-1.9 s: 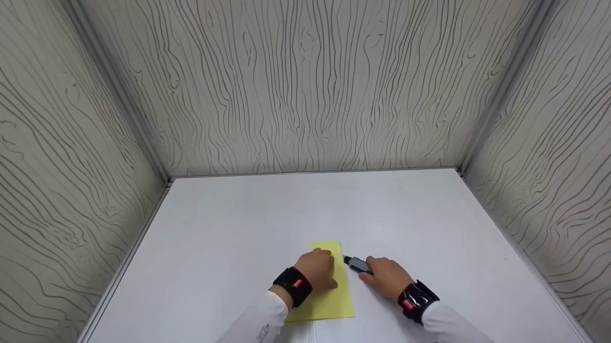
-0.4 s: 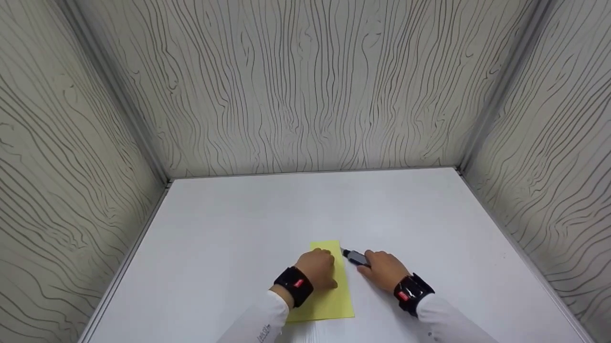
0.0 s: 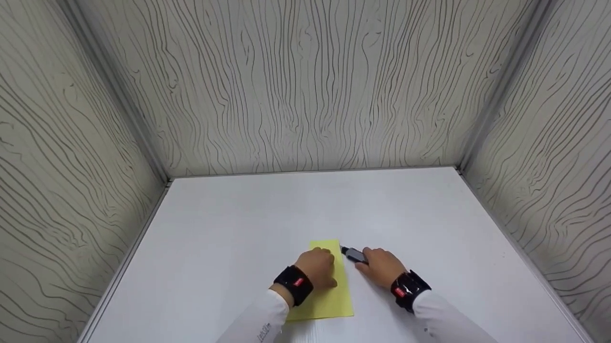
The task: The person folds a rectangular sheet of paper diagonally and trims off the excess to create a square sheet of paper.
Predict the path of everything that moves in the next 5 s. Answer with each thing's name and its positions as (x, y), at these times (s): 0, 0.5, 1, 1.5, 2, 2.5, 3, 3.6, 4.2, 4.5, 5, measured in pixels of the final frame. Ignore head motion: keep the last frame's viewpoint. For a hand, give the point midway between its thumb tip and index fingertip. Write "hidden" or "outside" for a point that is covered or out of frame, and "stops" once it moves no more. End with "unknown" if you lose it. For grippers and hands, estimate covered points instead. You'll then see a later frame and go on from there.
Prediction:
black and gray utility knife: (364, 258) (363, 256) (363, 256) (362, 254) (361, 252) (360, 250) (377, 242) (413, 236) (428, 239) (431, 243) (432, 245)
right hand: (368, 273) (368, 271) (368, 269) (366, 268) (366, 266) (365, 263) (382, 254) (421, 247) (436, 252) stops

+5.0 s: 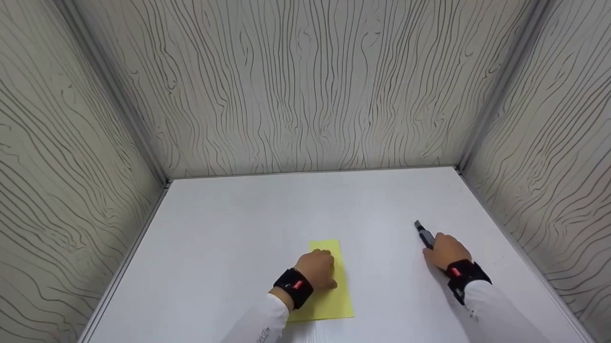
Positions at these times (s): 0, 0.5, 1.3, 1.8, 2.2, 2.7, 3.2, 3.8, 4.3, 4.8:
yellow paper sheet with diagonal crease: (309, 304) (309, 304) (309, 304) (308, 299) (316, 285) (325, 269) (321, 265) stops
narrow yellow paper strip: (337, 277) (337, 277) (337, 277) (330, 270) (335, 264) (350, 259) (367, 255) (384, 256) stops
left hand: (337, 286) (339, 285) (325, 287) (320, 289) (321, 291) (318, 289) (311, 286) (315, 293) (308, 297) (308, 293)
right hand: (438, 256) (405, 239) (349, 272) (331, 293) (334, 286) (348, 279) (364, 274) (382, 276) (383, 276) (359, 273)

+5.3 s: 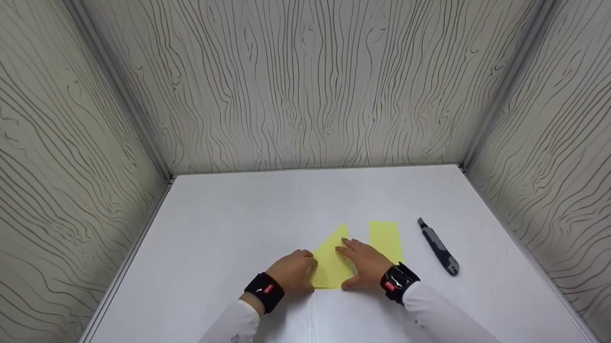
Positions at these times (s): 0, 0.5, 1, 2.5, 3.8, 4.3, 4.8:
yellow paper sheet with diagonal crease: (328, 259) (331, 260) (332, 258) (335, 232) (331, 250) (327, 258) (329, 260)
left hand: (320, 286) (322, 287) (321, 276) (323, 253) (310, 247) (313, 259) (317, 276)
right hand: (348, 276) (348, 275) (344, 266) (360, 234) (362, 255) (361, 266) (367, 264)

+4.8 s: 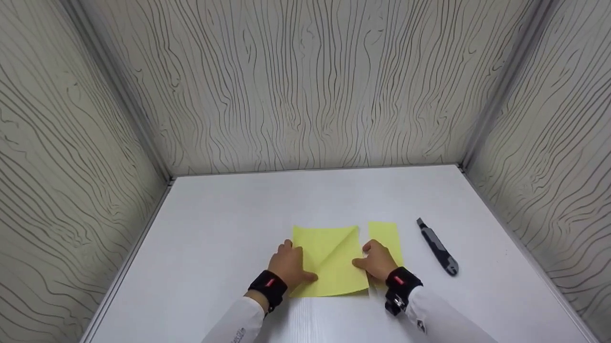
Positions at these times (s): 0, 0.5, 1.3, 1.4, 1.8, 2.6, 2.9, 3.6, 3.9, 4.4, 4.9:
left hand: (317, 277) (321, 274) (326, 275) (326, 275) (327, 272) (329, 272) (325, 279) (306, 295) (299, 305) (299, 311) (298, 311)
right hand: (367, 264) (379, 258) (361, 261) (353, 263) (336, 269) (334, 268) (339, 263) (353, 245) (355, 242) stops

